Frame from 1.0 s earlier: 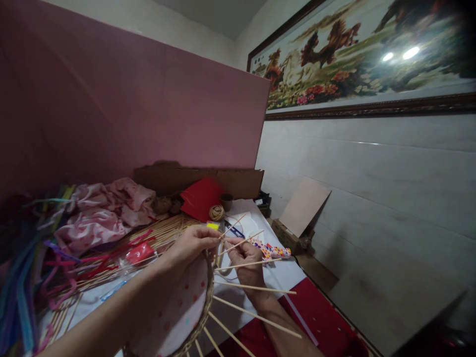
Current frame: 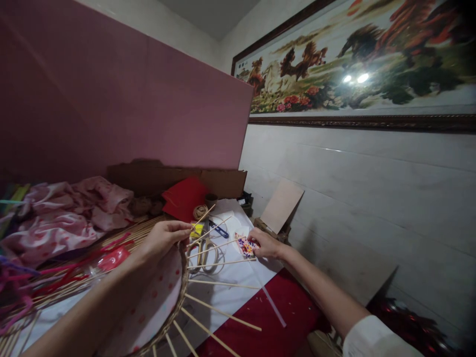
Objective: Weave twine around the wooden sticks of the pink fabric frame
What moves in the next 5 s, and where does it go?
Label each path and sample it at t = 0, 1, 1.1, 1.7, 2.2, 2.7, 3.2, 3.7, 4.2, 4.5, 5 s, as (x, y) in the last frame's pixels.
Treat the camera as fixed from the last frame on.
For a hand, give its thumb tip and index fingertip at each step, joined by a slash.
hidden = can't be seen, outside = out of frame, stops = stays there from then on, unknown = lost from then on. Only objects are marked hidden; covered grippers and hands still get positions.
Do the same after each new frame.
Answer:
pink polka-dot fabric frame with wooden sticks: (155, 296) (155, 299) (155, 299) (159, 311) (160, 328) (159, 332) (159, 327) stops
floral hot glue gun: (247, 246) (258, 229) (264, 224) (232, 258) (222, 273) (216, 269) (211, 247) (218, 240) stops
loose length of twine: (207, 254) (208, 257) (209, 256) (210, 258) (207, 261) (207, 263) (210, 264) stops
left hand: (196, 232)/(196, 233) (199, 236)/(198, 237) (200, 236)/(198, 238) (202, 246)/(206, 244) (207, 251)/(205, 245) (204, 254)/(207, 245) (202, 254)/(208, 250) (205, 249)/(205, 253) (205, 250)/(208, 249) (206, 250)/(206, 245) (206, 249)/(205, 243)
right hand: (257, 252)/(248, 244) (261, 235)/(260, 231) (265, 229)/(264, 229) (244, 274)/(235, 260) (247, 276)/(228, 261) (236, 272)/(232, 270) (225, 251)/(238, 262) (225, 238)/(240, 254) (224, 236)/(237, 251) stops

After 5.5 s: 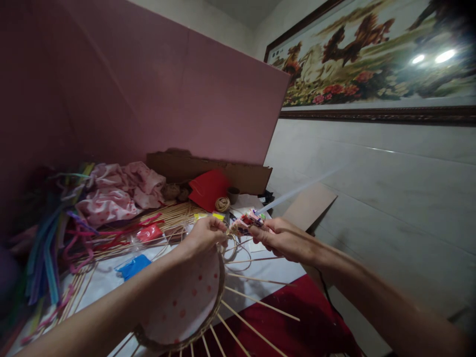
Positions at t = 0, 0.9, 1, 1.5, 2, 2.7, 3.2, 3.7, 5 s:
floral hot glue gun: (252, 221) (252, 220) (252, 220) (252, 220) (252, 219) (256, 217) (262, 216) (285, 197) hidden
right hand: (249, 225)/(258, 244) (248, 224)/(259, 243) (247, 224)/(259, 243) (248, 222)/(260, 243) (249, 223)/(262, 243) (252, 221)/(264, 241) (258, 218)/(260, 239) (285, 202)/(279, 216) (236, 241)/(229, 241)

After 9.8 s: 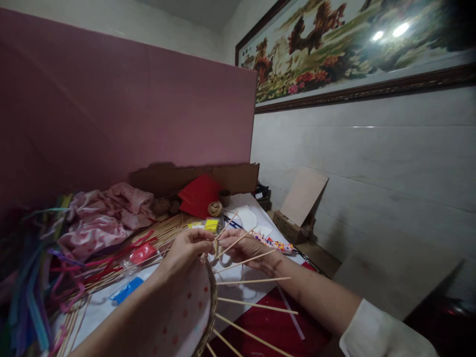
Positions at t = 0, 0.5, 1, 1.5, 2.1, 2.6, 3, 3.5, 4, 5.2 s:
pink polka-dot fabric frame with wooden sticks: (184, 309) (184, 309) (184, 310) (183, 308) (183, 308) (185, 307) (184, 307) (183, 307) (175, 308) (166, 311)
left hand: (214, 246)/(215, 239) (214, 246)/(215, 239) (214, 246)/(215, 239) (213, 246)/(216, 240) (213, 245)/(216, 240) (214, 244)/(216, 240) (216, 245)/(215, 241) (214, 244)/(215, 240) (209, 236)/(208, 238) (199, 235)/(198, 229)
right hand: (219, 245)/(221, 243) (219, 243)/(221, 241) (218, 241)/(219, 242) (219, 242)/(221, 239) (218, 241)/(221, 243) (219, 245)/(222, 245) (219, 244)/(224, 244) (222, 241)/(219, 247) (239, 230)/(245, 238) (233, 241)/(233, 244)

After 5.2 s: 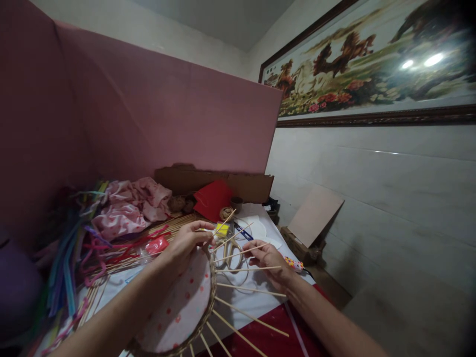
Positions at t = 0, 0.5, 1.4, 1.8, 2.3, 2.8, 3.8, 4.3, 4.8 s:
pink polka-dot fabric frame with wooden sticks: (181, 300) (181, 300) (180, 300) (179, 288) (184, 275) (189, 284) (209, 236) (180, 235) (207, 229)
loose length of twine: (233, 258) (233, 258) (233, 257) (219, 269) (194, 289) stops
left hand: (216, 234)/(215, 228) (216, 236)/(217, 232) (216, 233)/(213, 227) (207, 227)/(204, 219) (208, 217)/(206, 211) (213, 220)/(208, 213) unknown

